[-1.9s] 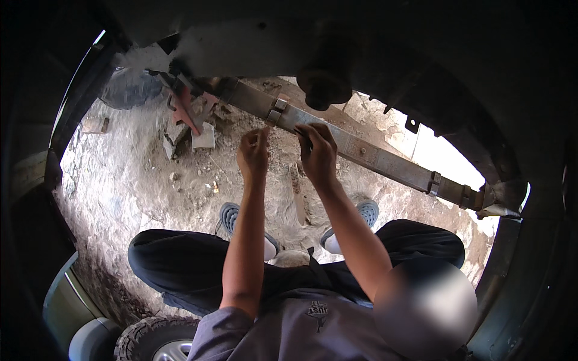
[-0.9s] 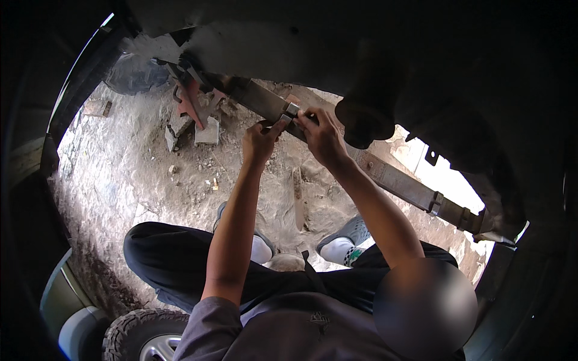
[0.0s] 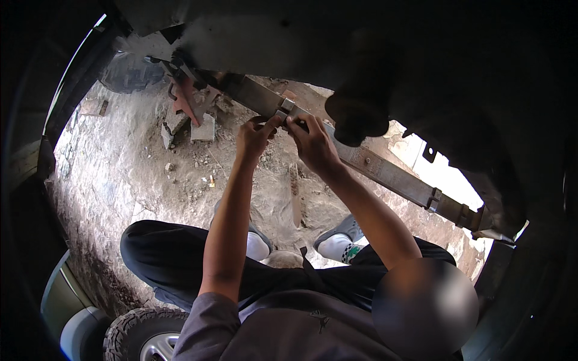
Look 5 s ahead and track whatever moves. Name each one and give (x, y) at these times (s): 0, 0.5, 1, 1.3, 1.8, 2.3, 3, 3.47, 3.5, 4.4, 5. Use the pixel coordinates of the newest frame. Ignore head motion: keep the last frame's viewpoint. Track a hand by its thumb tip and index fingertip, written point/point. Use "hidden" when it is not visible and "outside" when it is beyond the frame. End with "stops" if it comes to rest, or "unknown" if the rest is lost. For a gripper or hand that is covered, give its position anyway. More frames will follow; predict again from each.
small dark brown piece of sandpaper: (301, 124) (301, 123) (303, 122) (308, 114) (308, 117) (308, 130) (297, 113) (295, 113) (294, 113) (294, 108) (307, 118)
left hand: (278, 116)/(274, 122) (279, 117)/(272, 122) (265, 123)/(273, 133) (270, 114)/(273, 130) (276, 116)/(273, 130) (275, 140)/(278, 147) (273, 119)/(274, 125) (282, 122)/(277, 126) (282, 122)/(277, 127) (282, 117)/(277, 124) (279, 119)/(271, 125)
right hand: (294, 129)/(291, 116) (296, 129)/(292, 117) (299, 131)/(296, 119) (298, 125)/(295, 114) (296, 130)/(291, 117) (301, 138)/(295, 125) (295, 111)/(294, 103) (292, 110)/(287, 104) (292, 111)/(287, 105) (292, 108)/(287, 101) (306, 118)/(305, 111)

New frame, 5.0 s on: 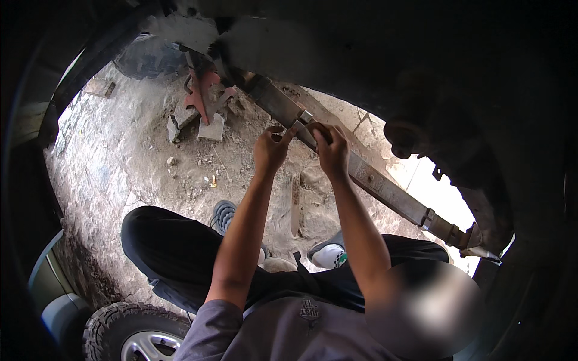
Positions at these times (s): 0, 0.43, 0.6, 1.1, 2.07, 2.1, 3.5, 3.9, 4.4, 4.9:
small dark brown piece of sandpaper: (319, 131) (303, 169) (303, 171) (316, 171) (324, 175) (323, 175) (319, 168) (315, 127) (305, 122) (302, 121)
left hand: (291, 128)/(281, 133) (294, 162)/(295, 162) (296, 163)/(296, 163) (305, 167)/(305, 164) (310, 182)/(311, 171) (310, 182)/(310, 172) (314, 170)/(310, 166) (302, 155)/(301, 154) (292, 143)/(292, 144) (295, 128)/(293, 131)
right hand: (318, 131)/(317, 125) (306, 166)/(308, 156) (307, 169)/(309, 157) (321, 165)/(319, 160) (325, 175)/(326, 164) (326, 174)/(327, 164) (329, 163)/(325, 159) (312, 129)/(312, 124) (301, 120)/(301, 113) (299, 119)/(298, 112)

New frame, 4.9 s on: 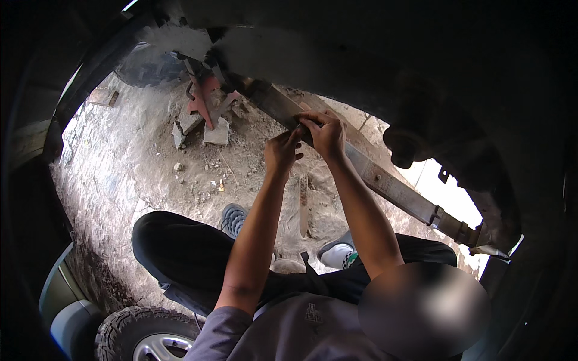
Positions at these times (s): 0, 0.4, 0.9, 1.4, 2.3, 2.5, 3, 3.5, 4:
small dark brown piece of sandpaper: (306, 123) (308, 122) (313, 129) (322, 133) (320, 136) (321, 134) (318, 131) (306, 124) (311, 125)
left hand: (300, 129)/(298, 132) (300, 130)/(299, 136) (299, 130)/(296, 136) (300, 132)/(294, 136) (295, 128)/(289, 139) (291, 128)/(287, 137) (296, 129)/(291, 131) (297, 130)/(295, 128) (298, 132)/(296, 129)
right hand: (303, 120)/(302, 113) (305, 122)/(304, 115) (310, 129)/(308, 122) (313, 132)/(311, 125) (316, 135)/(318, 128) (317, 132)/(320, 125) (317, 130)/(318, 126) (301, 121)/(302, 115) (306, 125)/(306, 118)

